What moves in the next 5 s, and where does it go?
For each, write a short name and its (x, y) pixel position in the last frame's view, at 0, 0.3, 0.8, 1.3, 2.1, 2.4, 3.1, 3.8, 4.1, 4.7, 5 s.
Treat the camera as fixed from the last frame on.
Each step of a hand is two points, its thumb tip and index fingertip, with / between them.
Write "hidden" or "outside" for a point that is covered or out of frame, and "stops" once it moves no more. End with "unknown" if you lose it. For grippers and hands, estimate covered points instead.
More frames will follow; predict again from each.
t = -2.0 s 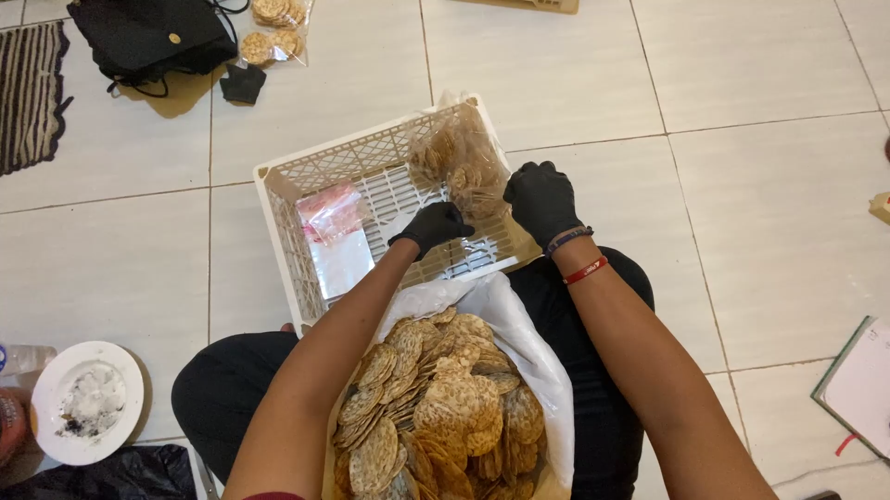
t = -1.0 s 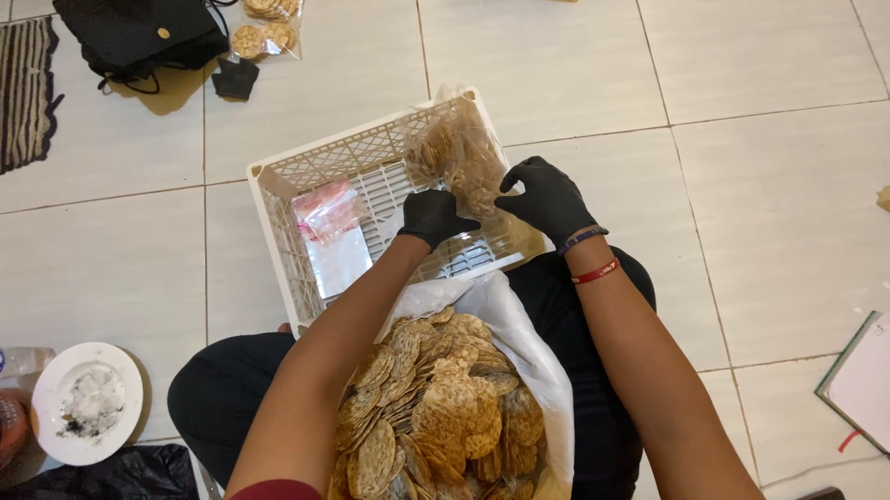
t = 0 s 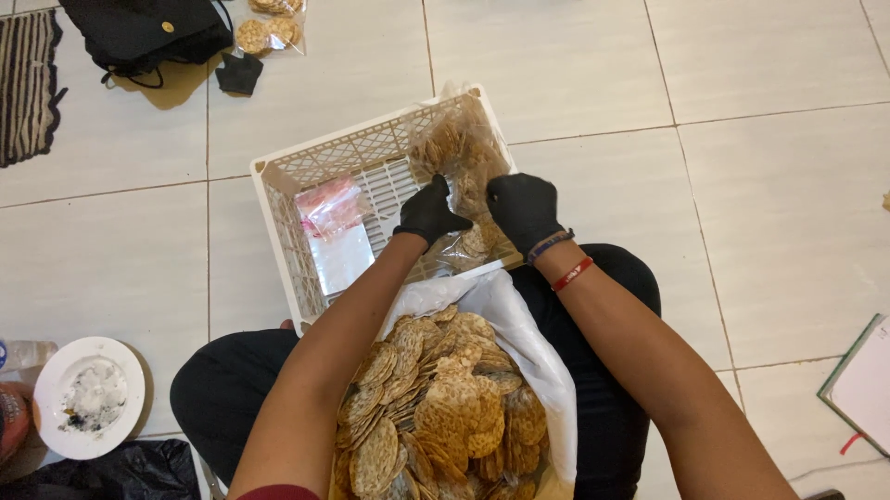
clear packet filled with chips: (476, 244) (476, 244) (476, 244) (480, 235) (486, 220) (490, 217) (481, 197) (478, 195) (476, 195) stops
left hand: (473, 227)/(448, 196) (478, 199)/(448, 186) (449, 223)/(428, 209) (442, 263)/(435, 256) (486, 184)/(477, 176) (486, 179)/(473, 172) (490, 225)/(494, 220) (487, 223)/(461, 241) (489, 234)/(476, 241) (494, 221)/(495, 231) (487, 242)/(487, 245)
right hand: (492, 197)/(491, 194) (475, 160)/(473, 164) (473, 216)/(469, 211) (452, 256)/(457, 247) (489, 205)/(495, 192) (508, 211)/(507, 199) (499, 194)/(497, 193) (495, 198)/(499, 189) (497, 197)/(501, 190) (497, 197)/(499, 184) (493, 200)/(495, 185)

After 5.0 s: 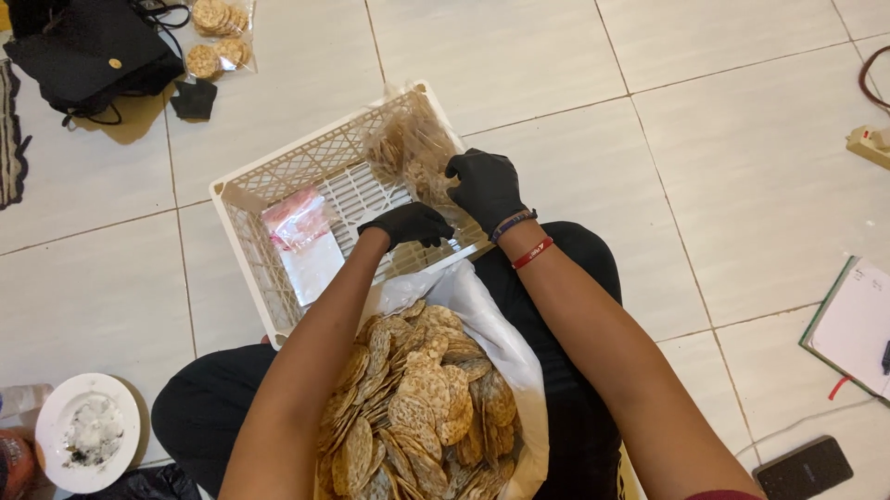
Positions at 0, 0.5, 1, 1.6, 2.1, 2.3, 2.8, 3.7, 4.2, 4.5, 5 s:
left hand: (449, 232)/(451, 235) (403, 288)/(402, 274) (414, 390)/(418, 364) (422, 407)/(419, 382) (403, 392)/(405, 375) (385, 376)/(379, 359) (390, 385)/(387, 375) (368, 380)/(366, 379) (374, 390)/(369, 387) (357, 391)/(348, 406) (364, 387)/(357, 388)
right hand: (450, 189)/(450, 175) (426, 258)/(423, 236) (438, 417)/(427, 379) (441, 438)/(426, 400) (440, 430)/(419, 383) (450, 411)/(433, 384) (430, 416)/(420, 393) (321, 256)/(295, 223) (297, 249)/(295, 226) (305, 227)/(314, 234) (302, 202)/(309, 192)

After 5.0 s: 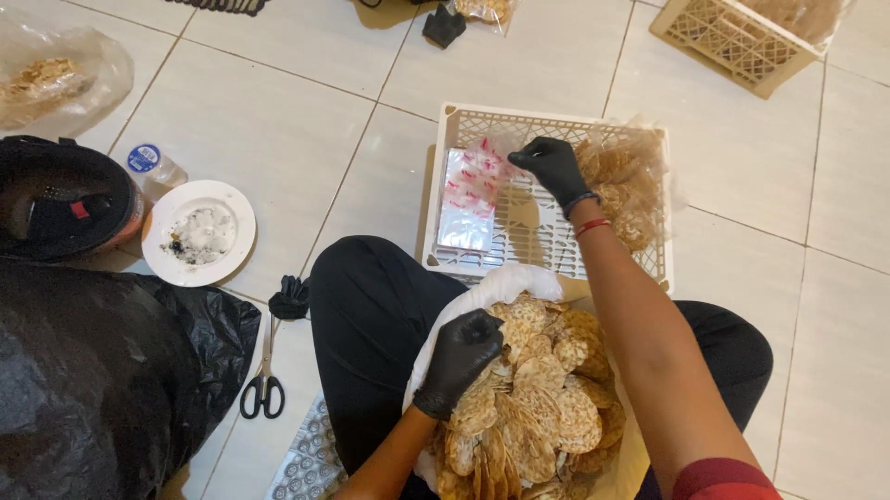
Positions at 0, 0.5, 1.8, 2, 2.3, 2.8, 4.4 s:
clear wrapper with pink print: (478, 174) (497, 192) stops
small clear plastic bag: hidden hidden (684, 261) (685, 276) (673, 304) (562, 351) (561, 372)
left hand: (501, 339)/(496, 336) (504, 335)/(496, 309) (529, 322)/(502, 295) (569, 324)/(578, 303) (606, 337)/(606, 297) (550, 369)/(531, 364) (545, 403)/(554, 403)
right hand: (510, 158)/(520, 154) (522, 159)/(535, 152) (742, 219)/(759, 182) (728, 244)/(732, 203) (727, 283)/(732, 239) (644, 362)/(671, 355) (543, 379)/(582, 368)

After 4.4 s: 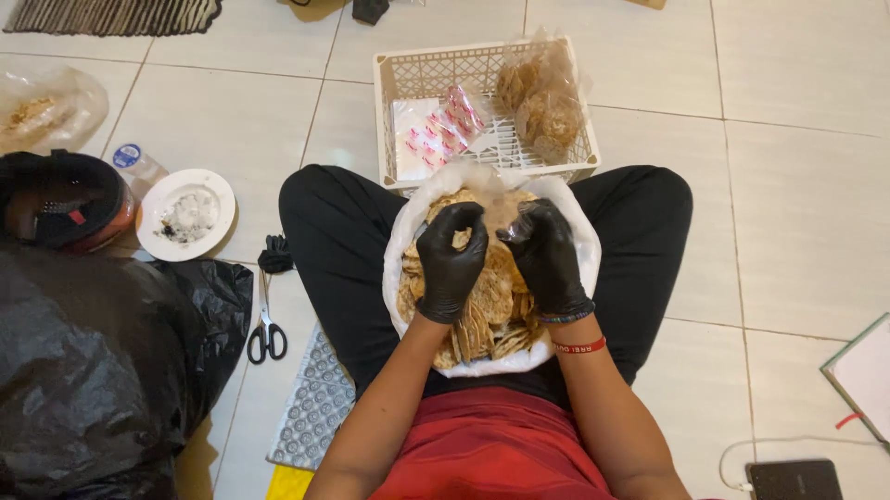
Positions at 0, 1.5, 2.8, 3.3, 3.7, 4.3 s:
small clear plastic bag: (494, 206) (479, 126) (486, 120) (482, 110) (480, 104) (475, 117)
left hand: (478, 218)/(481, 209) (468, 146)/(467, 138) (477, 146)/(475, 135) (462, 118)/(460, 119) (454, 121)/(458, 90) (473, 126)/(461, 104)
right hand: (491, 233)/(519, 213) (490, 123)/(500, 101) (503, 115)/(508, 107) (502, 113)/(507, 112) (501, 108)/(504, 100) (494, 133)/(496, 120)

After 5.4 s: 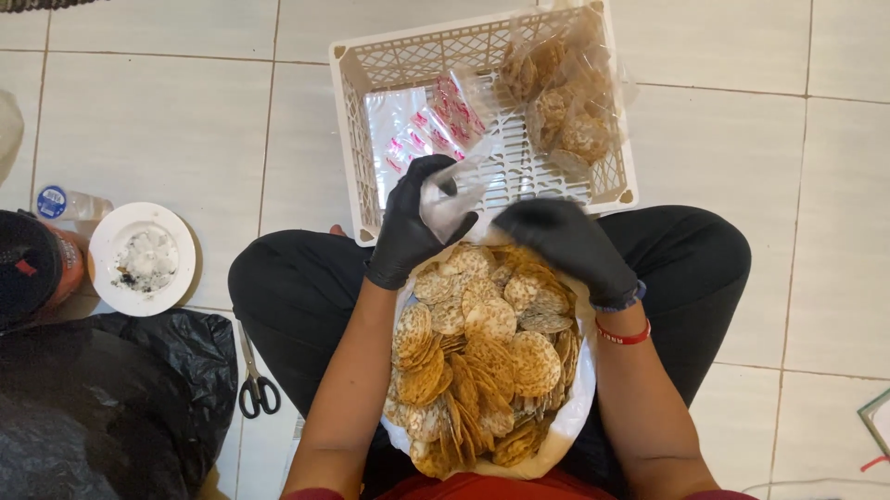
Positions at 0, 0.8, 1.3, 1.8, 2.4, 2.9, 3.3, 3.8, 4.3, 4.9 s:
small clear plastic bag: (459, 192) (461, 187) (479, 215) (481, 209) (504, 215) (520, 204) (511, 208) (455, 146) (493, 188) (513, 216)
round golden chip: hidden (547, 177) (547, 175) (524, 190) (497, 210) (507, 201) (488, 215) (430, 173) (449, 200) (477, 223)
small pale chip: hidden hidden hidden hidden hidden hidden hidden (531, 284) (586, 183) (542, 208)
left hand: (477, 215)/(452, 161) (472, 213)/(458, 171) (487, 225)/(461, 168) (486, 212)/(464, 165) (499, 239)/(483, 172) (437, 185)/(471, 174) (443, 192)/(480, 163) (399, 168)/(420, 136) (416, 182)/(452, 156) (445, 202)/(490, 179)
right hand: (498, 223)/(495, 218) (568, 190)/(576, 180) (574, 190)/(585, 188) (545, 200)/(554, 197) (529, 205)/(534, 196) (541, 187)/(555, 184) (545, 193)/(551, 180) (524, 307)/(520, 275) (586, 190)/(592, 175) (562, 208)/(569, 197)

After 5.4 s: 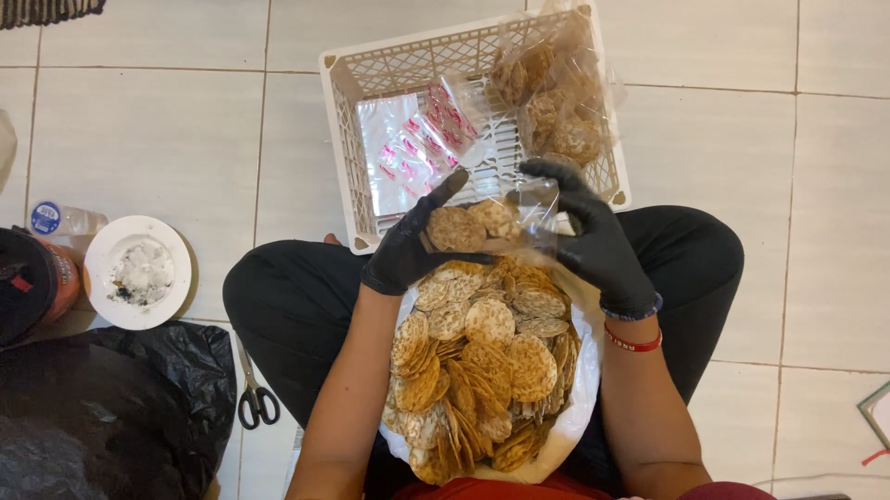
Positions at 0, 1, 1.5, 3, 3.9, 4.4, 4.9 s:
large white sack of round chips: (487, 353) (487, 353) (487, 353) (486, 354) (496, 329) (497, 325) (484, 315)
small clear plastic bag: (498, 222) (490, 225) (488, 201) (471, 245) (381, 243) (455, 273) (469, 253)
round golden chip: (455, 229) (454, 225) (451, 209) (435, 236) (360, 220) (434, 239) (431, 232)
small pale chip: (495, 218) (466, 221) (474, 194) hidden hidden hidden hidden
left hand: (425, 199)/(460, 174) (425, 180)/(467, 163) (415, 174)/(442, 156) (435, 200)/(453, 195) (432, 192)/(450, 184) (446, 200)/(465, 199) (426, 194)/(447, 192)
right hand: (514, 239)/(518, 209) (506, 227)/(511, 225) (550, 206)/(553, 194) (541, 243)/(533, 205) (580, 228)/(601, 212) (578, 223)/(561, 208) (538, 230)/(524, 216)

